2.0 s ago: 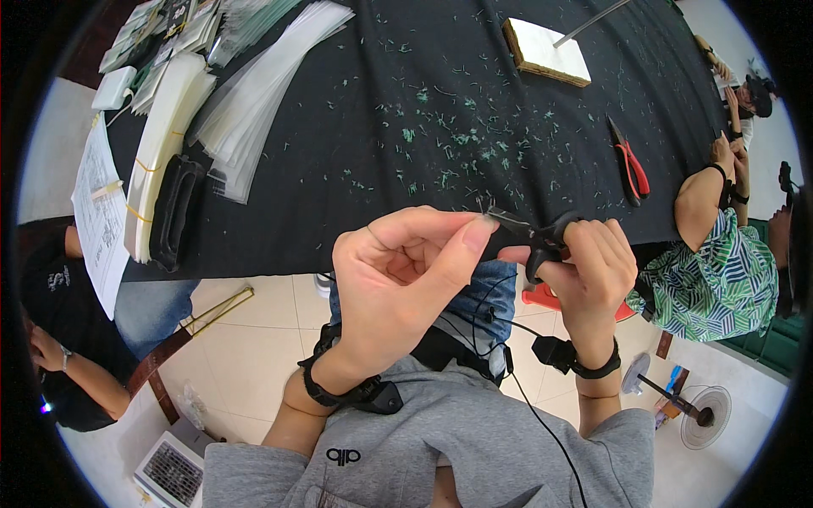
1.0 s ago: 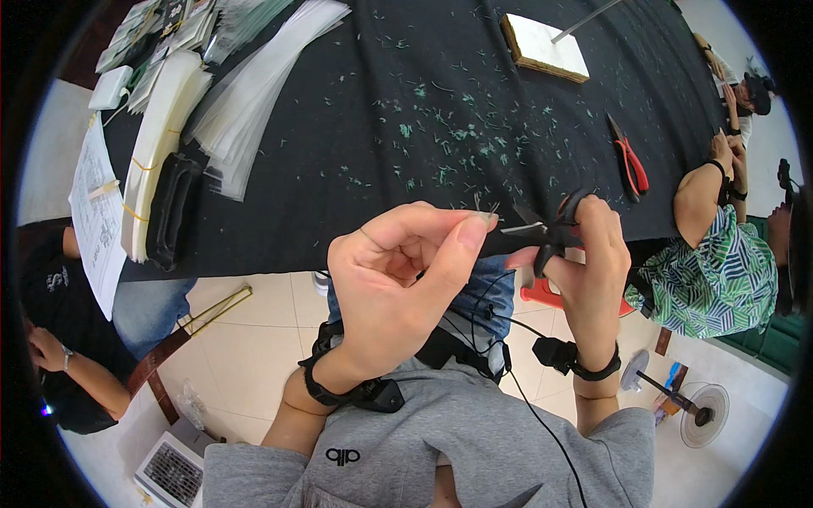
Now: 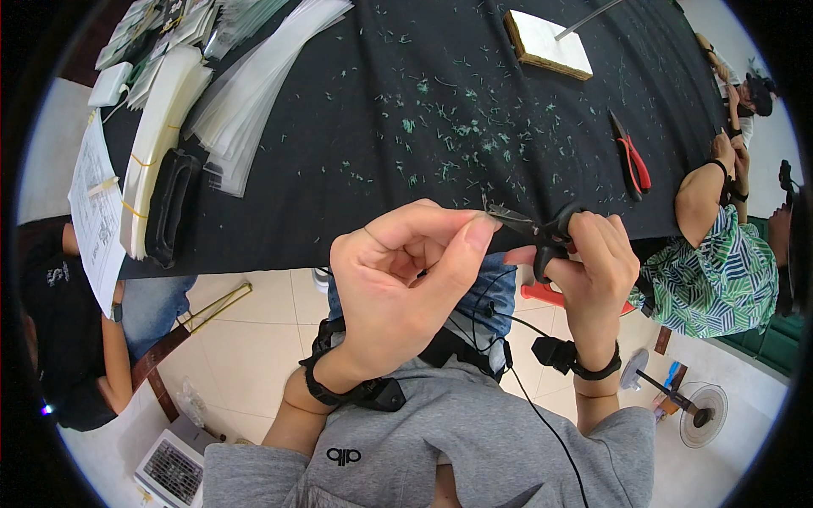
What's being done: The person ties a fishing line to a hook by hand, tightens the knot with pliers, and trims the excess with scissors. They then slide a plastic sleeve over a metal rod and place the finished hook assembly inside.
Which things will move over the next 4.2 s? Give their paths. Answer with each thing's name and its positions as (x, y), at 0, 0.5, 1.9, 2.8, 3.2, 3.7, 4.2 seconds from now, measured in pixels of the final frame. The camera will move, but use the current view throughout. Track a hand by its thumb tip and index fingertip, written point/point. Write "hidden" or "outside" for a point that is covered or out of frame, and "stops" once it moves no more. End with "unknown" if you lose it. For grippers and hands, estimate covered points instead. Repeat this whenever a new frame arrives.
black scissors: (542, 231) (544, 226) (582, 223) (574, 198) (571, 221) (573, 238) (564, 249)
fishing hooks with green line: (489, 213) (488, 202) (484, 198) (467, 165) (494, 201) (505, 217) (512, 236)
left hand: (478, 230)/(484, 215) (478, 218)/(483, 204) (472, 213)/(479, 200) (459, 175)/(464, 170) (467, 215)/(475, 206) (477, 232)/(485, 219) (493, 251)/(494, 229)
right hand: (562, 253)/(574, 247) (546, 255)/(570, 240) (575, 242)/(593, 240) (554, 231)/(600, 207) (549, 252)/(598, 230) (554, 262)/(608, 245) (569, 264)/(599, 263)

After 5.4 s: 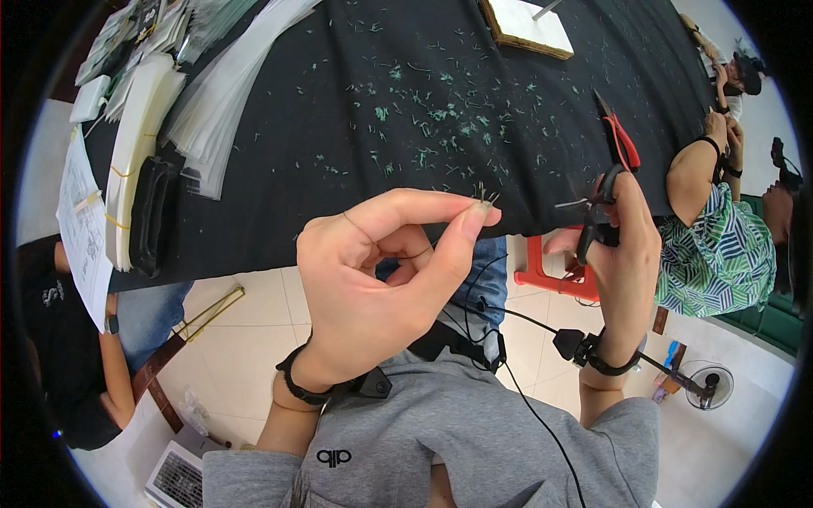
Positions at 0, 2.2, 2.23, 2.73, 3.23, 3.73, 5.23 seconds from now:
black scissors: (594, 208) (559, 223) (558, 225) (551, 229) (553, 229) (569, 228) (590, 224)
fishing hooks with green line: (486, 202) (498, 208) (498, 209) (497, 216) (496, 212) (502, 206) (491, 203)
right hand: (567, 230)/(605, 210) (524, 253)/(584, 217) (523, 255)/(581, 219) (535, 251)/(576, 232) (544, 249)/(577, 237) (551, 242)/(583, 219) (586, 233)/(610, 246)

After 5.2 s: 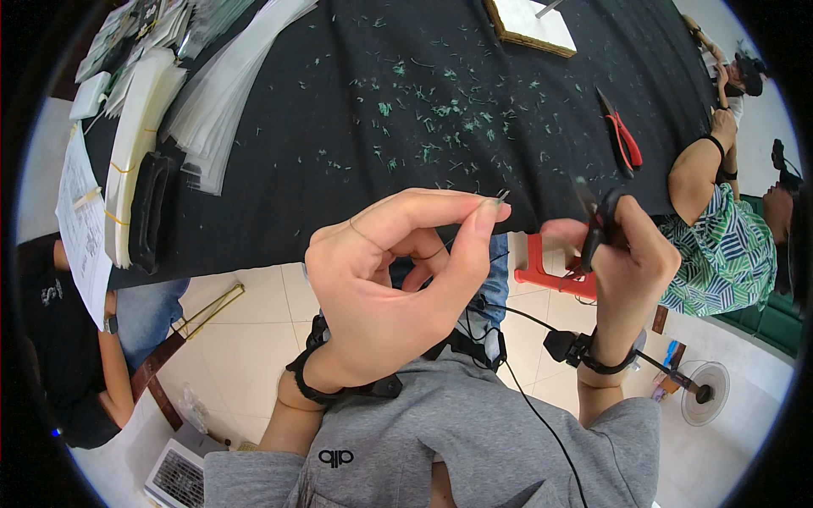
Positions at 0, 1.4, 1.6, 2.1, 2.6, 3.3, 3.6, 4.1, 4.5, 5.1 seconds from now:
black scissors: (594, 222) (563, 121) stops
fishing hooks with green line: (498, 199) (493, 217) (502, 216) (505, 232) (524, 227) hidden hidden hidden hidden hidden
left hand: (474, 219)/(478, 205) (470, 224)/(490, 221) (482, 224)/(499, 219) (490, 245)/(500, 235) (452, 202)/(498, 209) outside/(570, 54) unknown
right hand: (591, 232)/(614, 245) (504, 232)/(505, 204) (512, 222)/(517, 211) (511, 237)/(516, 229) (535, 232)/(544, 221) unknown

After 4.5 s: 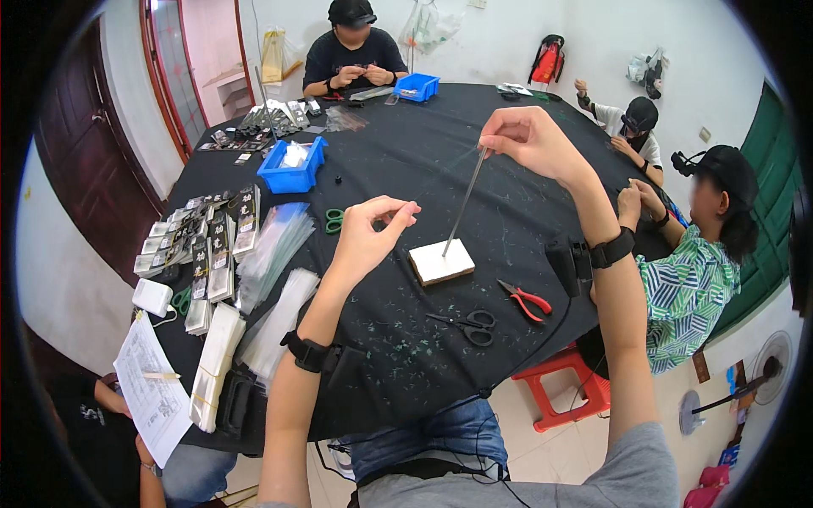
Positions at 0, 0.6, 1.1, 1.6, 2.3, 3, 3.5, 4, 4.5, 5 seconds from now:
fishing hooks with green line: (450, 175) (448, 172) (448, 173) (453, 179) (444, 156) (427, 238) hidden hidden hidden hidden
left hand: (409, 208)/(414, 210) (412, 208)/(416, 210) (415, 210)/(420, 210) (422, 218)/(426, 219) (392, 185)/(408, 190) (375, 185)/(414, 186) (430, 212)/(459, 240) (472, 232)/(496, 259) stops
right hand: (485, 140)/(487, 145) (485, 139)/(486, 143) (485, 141)/(486, 143) (485, 141)/(485, 143) (495, 133)/(490, 127) (452, 285)/(442, 284) (431, 314)/(424, 311) (439, 334)/(432, 340) (448, 329)/(436, 335) (442, 331)/(435, 337)

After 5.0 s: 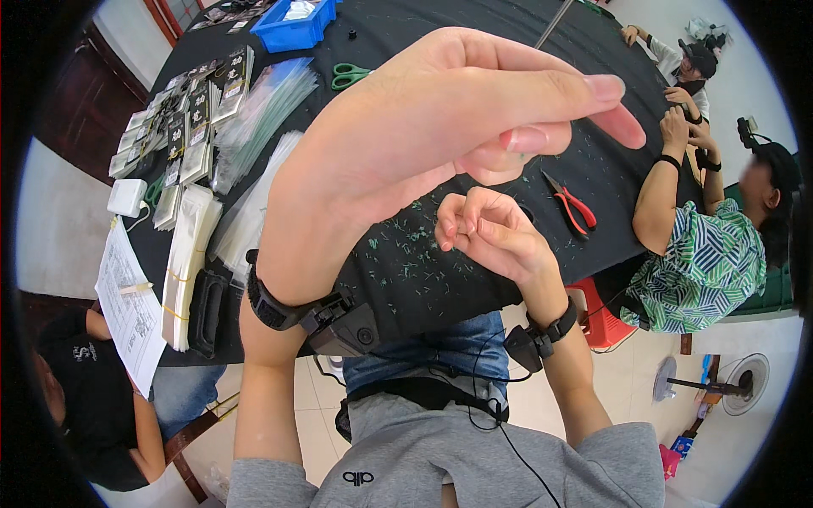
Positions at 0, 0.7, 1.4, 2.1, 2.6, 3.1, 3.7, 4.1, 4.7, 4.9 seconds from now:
fishing hooks with green line: hidden hidden hidden (544, 145) (547, 28) (518, 8) (516, 19) (523, 29) (527, 43) (527, 38)
left hand: (602, 71)/(607, 133) (570, 68)/(575, 125) (530, 42)/(549, 97) (459, 125)/(460, 149) (476, 64)/(471, 77) unknown
right hand: (491, 225)/(478, 232) (500, 216)/(493, 217) (503, 203)/(502, 192) (597, 170)/(613, 158) (611, 16)/(619, 11) (574, 2)/outside (572, 3)/outside (574, 5)/(580, 1) (596, 9)/(591, 3) (539, 138)/(530, 134)

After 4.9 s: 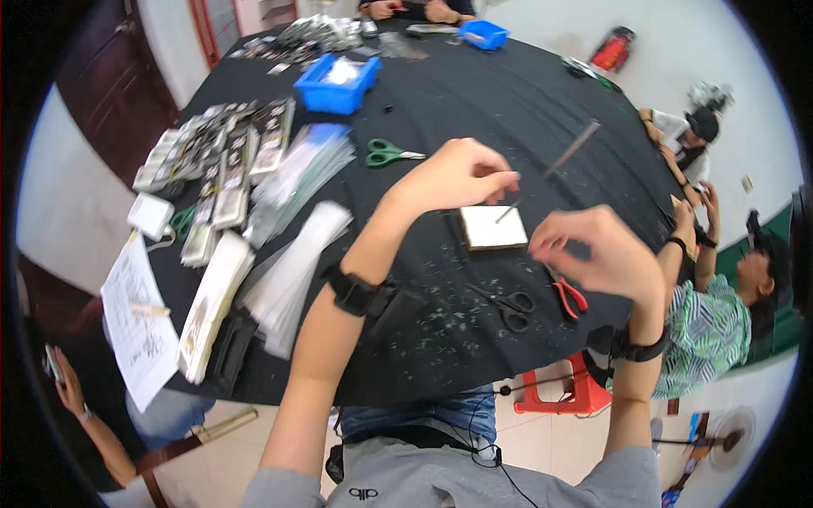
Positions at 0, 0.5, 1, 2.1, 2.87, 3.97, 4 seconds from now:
fishing hooks with green line: (555, 150) (554, 146) (571, 155) (569, 145) (567, 162) (550, 162) (549, 162)
clear plastic sleeve: hidden hidden (295, 255) (288, 249) (443, 272) (642, 89) (642, 87)
left hand: (517, 182)/(512, 189) (515, 177)/(513, 182) (531, 188)/(524, 190) (535, 198)/(531, 195) (530, 206)/(524, 198) (519, 201)/(519, 202) (519, 201)/(518, 202)
right hand: (554, 249)/(548, 245) (395, 244)/(383, 233) (336, 250)/(318, 238) (340, 237)/(334, 232) (487, 286)/(483, 278) (620, 96)/(608, 88) (618, 95)/(607, 87)

